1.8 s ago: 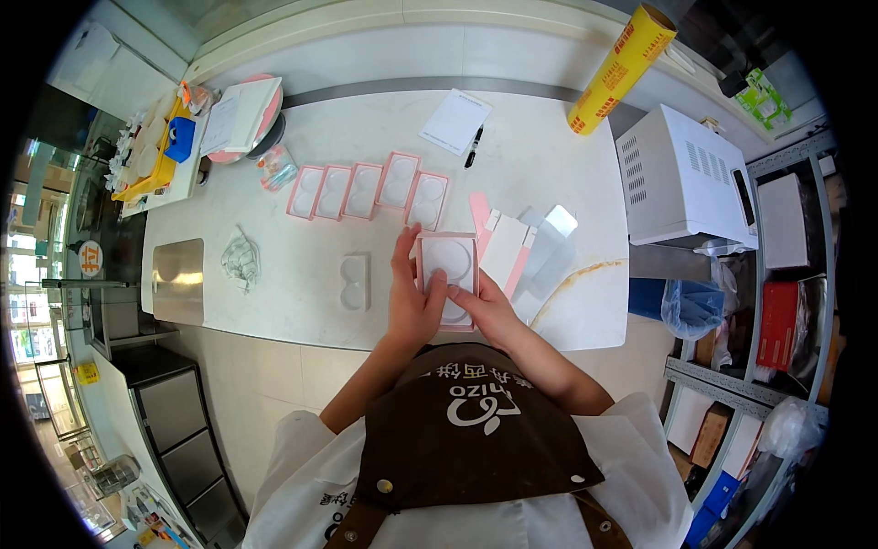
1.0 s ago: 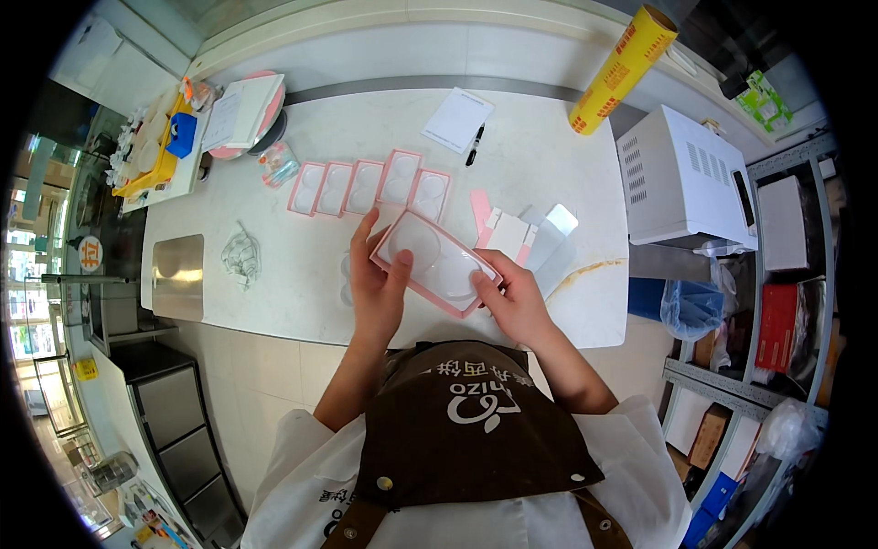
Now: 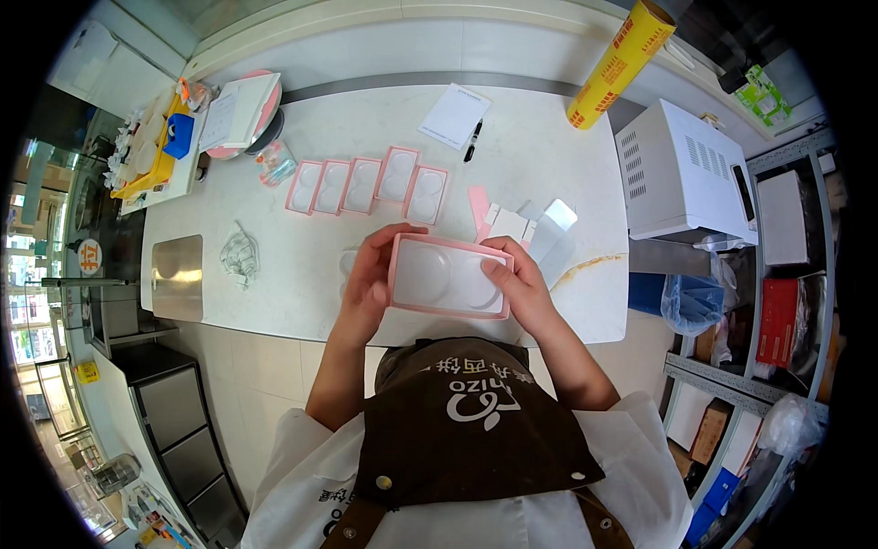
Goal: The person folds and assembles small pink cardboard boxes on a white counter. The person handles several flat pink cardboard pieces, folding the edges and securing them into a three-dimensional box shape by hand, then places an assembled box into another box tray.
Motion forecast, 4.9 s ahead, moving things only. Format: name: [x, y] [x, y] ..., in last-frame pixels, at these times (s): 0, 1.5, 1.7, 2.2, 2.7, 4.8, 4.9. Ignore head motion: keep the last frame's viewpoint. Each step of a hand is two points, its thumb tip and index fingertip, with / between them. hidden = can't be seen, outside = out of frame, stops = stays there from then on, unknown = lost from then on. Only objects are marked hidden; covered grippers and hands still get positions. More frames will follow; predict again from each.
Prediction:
pink box with white insert: [450, 276] [459, 248] [459, 238] [458, 221] [448, 234] [397, 185] [396, 185]
pink box with white insert: [331, 187] [331, 187] [331, 187] [331, 187] [331, 187] [309, 183] [309, 175]
pink box with white insert: [361, 185] [361, 185] [361, 185] [365, 179] [374, 163] [358, 155] [358, 155]
left hand: [398, 287]/[406, 230] [404, 234]/[389, 201] [417, 220]/[412, 185] [400, 201]/[384, 174] [390, 199]/[382, 167] [300, 218]/[286, 207] [300, 208]/[287, 197]
right hand: [485, 263]/[476, 254] [460, 274]/[467, 262] [460, 261]/[469, 255] [460, 246]/[469, 244] [454, 266]/[467, 253] [410, 213]/[415, 187] [409, 213]/[414, 186]

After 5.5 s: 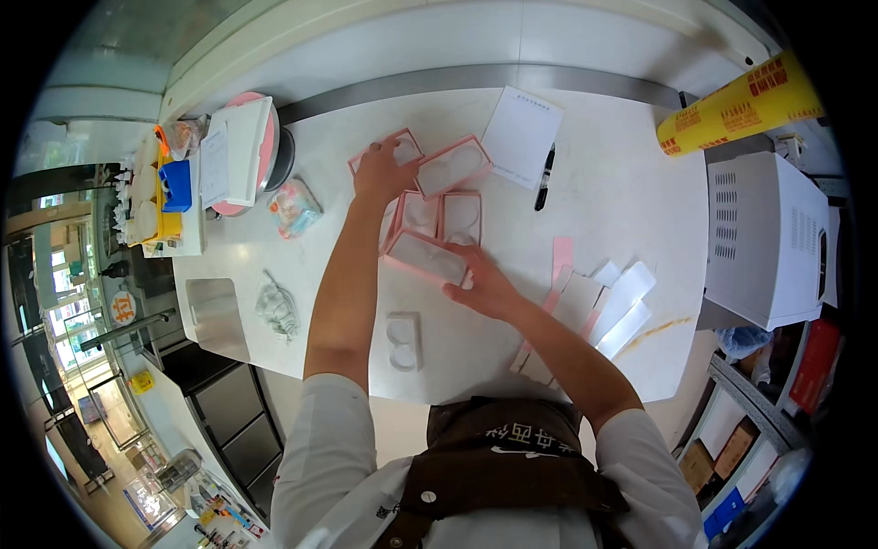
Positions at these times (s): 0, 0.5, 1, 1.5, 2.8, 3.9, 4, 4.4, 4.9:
pink box with white insert: [427, 259] [423, 270] [484, 159] [463, 152] [430, 146] stops
pink box with white insert: [386, 154] [393, 121] [371, 160] [370, 160] [354, 161] stops
pink box with white insert: [453, 166] [449, 156] [410, 153] [395, 154] stops
pink box with white insert: [391, 224] [391, 224] [391, 224] [367, 224] [359, 228] [360, 235] stops
pink box with white insert: [462, 221] [462, 221] [462, 221] [459, 237] [437, 219] stops
pink and white foldable cardboard box: [564, 320] [564, 320] [564, 320] [564, 320] [564, 320] [601, 355] [622, 363] [684, 385] [712, 406]
left hand: [407, 159]/[393, 147] [417, 143]/[406, 124] [396, 173]/[386, 146] [398, 217]/[386, 183] [359, 222]/[342, 202] [580, 382]/[574, 361] [603, 396]/[601, 366] [683, 424]/[696, 399] [710, 424]/[726, 390]
right hand: [449, 288]/[450, 244] [448, 299]/[447, 255] [477, 198]/[510, 167] [470, 227]/[462, 192] [491, 216]/[488, 194] [620, 395]/[625, 375] [640, 401]/[649, 376] [700, 399]/[723, 359] [744, 410]/[761, 385]

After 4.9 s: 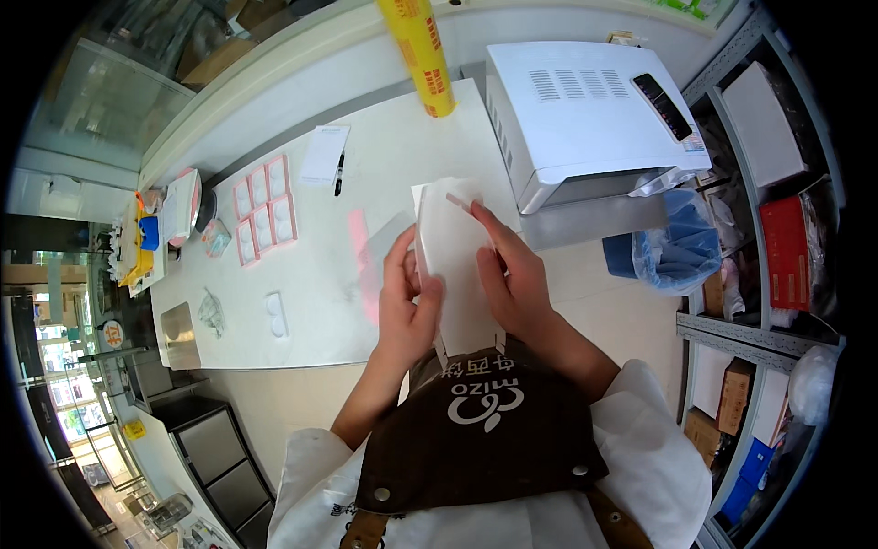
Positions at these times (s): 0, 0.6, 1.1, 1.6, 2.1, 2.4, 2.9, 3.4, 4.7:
pink and white foldable cardboard box: [457, 268] [344, 314] [254, 347] [261, 342] [302, 331] [323, 328] [320, 310] [335, 333] [331, 295]
left hand: [431, 274]/[410, 225] [320, 305]/[318, 282] [240, 351]/[238, 330] [249, 351]/[250, 334] [282, 337]/[273, 310] [307, 315]/[313, 300] [290, 281]/[277, 249] [303, 294]/[296, 285] [311, 303]/[306, 301]
right hand: [488, 251]/[478, 208] [365, 294]/[342, 274] [277, 337]/[256, 327] [281, 339]/[262, 328] [326, 326]/[309, 312] [343, 312]/[334, 303] [314, 271]/[309, 254] [316, 298]/[323, 279] [332, 291]/[335, 278]

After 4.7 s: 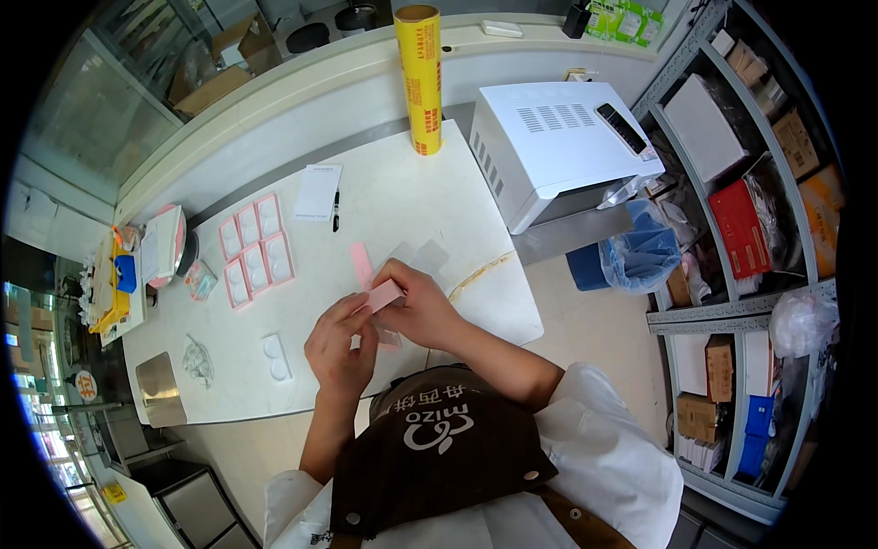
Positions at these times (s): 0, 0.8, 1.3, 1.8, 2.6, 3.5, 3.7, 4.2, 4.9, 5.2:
pink and white foldable cardboard box: [380, 307] [352, 313] [369, 310] [354, 292] [396, 307] [395, 326] [395, 329] [399, 346] [404, 357] [407, 363]
left hand: [363, 316]/[364, 310] [351, 322]/[336, 311] [377, 325]/[354, 308] [368, 320]/[347, 304] [395, 335]/[361, 288] [375, 328]/[365, 297] [376, 334]/[364, 305] [374, 338]/[376, 327] [386, 333]/[379, 319] [380, 334]/[378, 327]
right hand: [377, 305]/[380, 292] [368, 308]/[376, 290] [377, 320]/[357, 316] [385, 319]/[366, 317] [429, 299]/[426, 254] [420, 323]/[405, 298] [422, 325]/[406, 298] [414, 325]/[400, 309] [409, 322]/[408, 307] [412, 327]/[408, 317]

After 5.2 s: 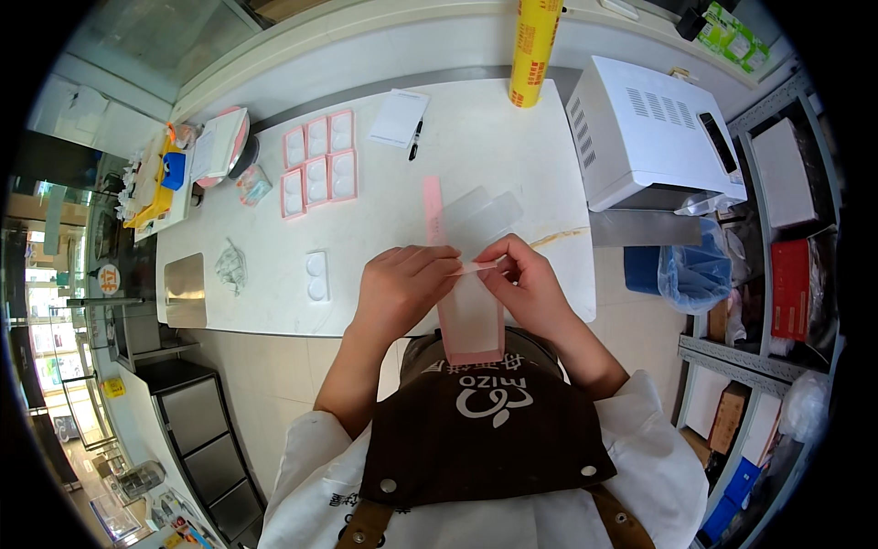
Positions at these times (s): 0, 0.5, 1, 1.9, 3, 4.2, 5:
pink and white foldable cardboard box: [471, 313] [473, 318] [476, 315] [471, 303] [452, 271] [532, 280] [392, 285]
left hand: [450, 274]/[451, 267] [457, 289]/[459, 270] [460, 273]/[461, 268] [452, 258]/[452, 253] [417, 265]/[417, 259] [487, 273]/[480, 280] [331, 289]/[346, 292]
right hand: [484, 276]/[482, 263] [481, 287]/[487, 269] [485, 276]/[487, 263] [477, 282]/[479, 243] [484, 276]/[473, 232] [570, 280]/[568, 242] [415, 277]/[414, 269]

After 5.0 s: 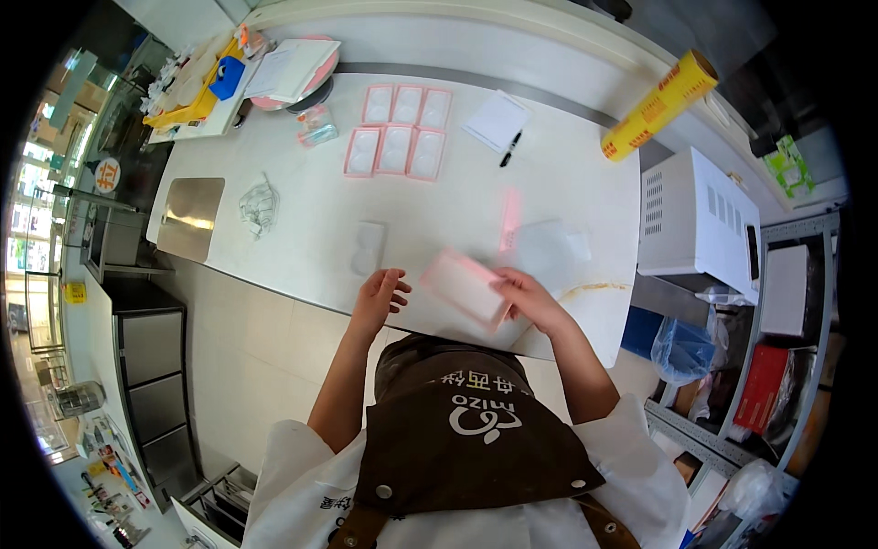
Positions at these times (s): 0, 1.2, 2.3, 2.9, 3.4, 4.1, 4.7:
pink and white foldable cardboard box: [468, 288] [440, 224] [465, 161] stops
white two-cavity plastic insert: [368, 248] [431, 216] [464, 162] stops
flat clear plastic sleeves: [549, 253] [549, 253] [539, 265] [521, 289] [583, 308] [578, 291] [578, 291]
pink paper strip with white back: [509, 232] [509, 232] [509, 232] [509, 232] [513, 249] [513, 259] [509, 263]
left hand: [397, 272]/[404, 278] [438, 208]/[434, 202] [499, 227]/[507, 214] [502, 275]/[495, 282] [499, 304]/[507, 269] [481, 282]/[475, 265] [499, 289]/[492, 281]
right hand: [496, 287]/[489, 277] [432, 268]/[451, 227] [552, 305]/[557, 300] [538, 305]/[536, 304] [600, 319]/[596, 321] [572, 305]/[571, 292] [516, 292]/[516, 278]

